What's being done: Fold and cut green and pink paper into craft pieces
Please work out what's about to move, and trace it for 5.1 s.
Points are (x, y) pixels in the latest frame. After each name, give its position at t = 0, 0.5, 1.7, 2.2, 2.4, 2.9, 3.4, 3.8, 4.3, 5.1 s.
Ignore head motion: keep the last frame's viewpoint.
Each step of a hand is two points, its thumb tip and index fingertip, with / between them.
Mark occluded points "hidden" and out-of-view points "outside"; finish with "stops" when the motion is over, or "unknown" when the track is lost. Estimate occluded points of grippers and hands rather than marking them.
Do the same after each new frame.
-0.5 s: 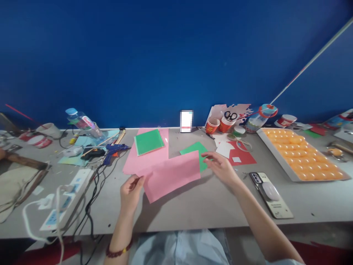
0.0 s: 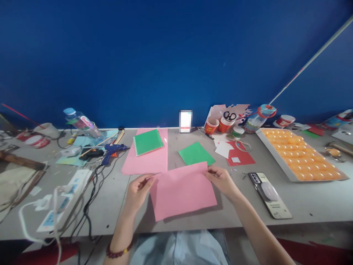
pink paper sheet: (183, 191) (184, 178) (170, 184) (170, 181) stops
left hand: (154, 179)/(154, 176) (157, 173)/(151, 172) (177, 159)/(183, 156) (189, 189)/(189, 178) (188, 183)/(187, 172) (188, 182)/(188, 170) (187, 183)/(189, 172) (187, 182)/(188, 173) (181, 163)/(182, 164) (182, 163)/(183, 166)
right hand: (203, 172)/(202, 175) (212, 177)/(209, 176) (201, 189)/(198, 188) (194, 169)/(193, 162) (189, 167)/(187, 166) (184, 165)/(185, 166) (183, 155)/(184, 158) (184, 154)/(183, 156) (183, 157)/(183, 159) (183, 157)/(183, 159)

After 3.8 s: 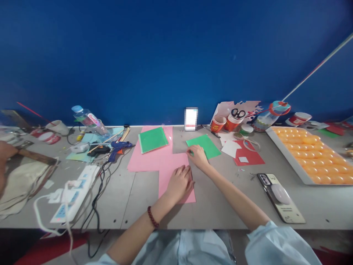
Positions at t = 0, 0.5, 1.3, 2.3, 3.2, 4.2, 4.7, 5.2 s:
pink paper sheet: (176, 177) (176, 176) (175, 177) (175, 176) (175, 177) (171, 161) (181, 179) (178, 176)
left hand: (192, 180)/(193, 171) (186, 161)/(186, 162) (186, 161)/(187, 164) (188, 173)/(188, 179) (193, 200)/(192, 204) (175, 170)/(178, 169) (182, 155)/(181, 143) (200, 192)/(194, 174)
right hand: (188, 152)/(187, 154) (188, 155)/(188, 157) (188, 155)/(187, 157) (187, 155)/(187, 157) (187, 155)/(187, 158) (186, 160)/(184, 158) (196, 166)/(193, 158) (194, 167)/(192, 165)

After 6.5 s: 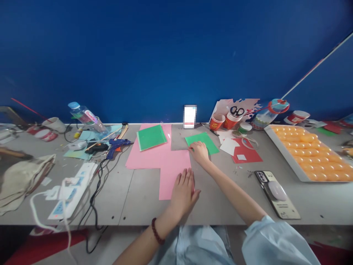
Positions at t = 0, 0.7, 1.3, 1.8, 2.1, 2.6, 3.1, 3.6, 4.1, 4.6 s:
left hand: (198, 189)/(193, 172) (198, 189)/(194, 173) (197, 189)/(193, 174) (198, 189)/(193, 174) (198, 189)/(194, 174) (185, 165)/(187, 165) (188, 165)/(188, 169) (188, 173)/(189, 177) (191, 189)/(193, 193) (192, 199)/(193, 202)
right hand: (190, 148)/(189, 151) (192, 165)/(192, 168) (191, 157)/(191, 160) (190, 148)/(190, 151) (190, 149)/(189, 151) (189, 156)/(190, 157) stops

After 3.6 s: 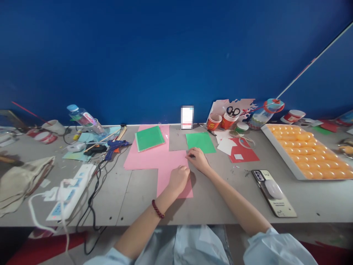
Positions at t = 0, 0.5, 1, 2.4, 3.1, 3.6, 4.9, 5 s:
left hand: (185, 173)/(187, 178) (189, 189)/(190, 193) (189, 199)/(191, 202) (173, 157)/(177, 149) (197, 192)/(193, 173) stops
right hand: (187, 156)/(188, 158) (187, 157)/(187, 158) (187, 157)/(187, 158) (190, 157)/(192, 159) (191, 163)/(190, 164) (191, 157)/(191, 160) (190, 151)/(189, 153) (191, 151)/(189, 153)

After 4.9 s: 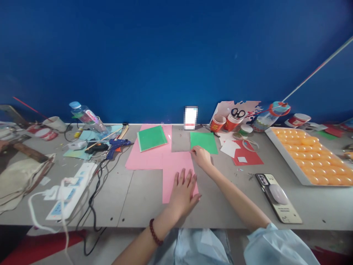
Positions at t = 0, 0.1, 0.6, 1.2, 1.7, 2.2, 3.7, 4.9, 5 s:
left hand: (200, 195)/(196, 175) (200, 194)/(197, 175) (200, 187)/(197, 173) (191, 163)/(191, 153) (191, 163)/(191, 154) (191, 163)/(191, 154) (191, 163)/(191, 152) (188, 160)/(192, 152) (188, 159)/(192, 152)

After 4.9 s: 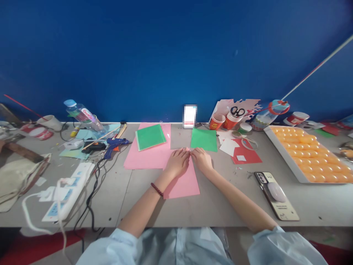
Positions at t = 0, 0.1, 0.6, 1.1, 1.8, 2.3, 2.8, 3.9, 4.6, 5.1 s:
right hand: (192, 153)/(192, 157) (192, 154)/(192, 158) (196, 166)/(195, 168) (199, 167)/(198, 170) (191, 147)/(190, 149) (191, 147)/(189, 149) (191, 147)/(190, 149) (191, 149)/(189, 152) (193, 155)/(191, 159) (193, 149)/(192, 152)

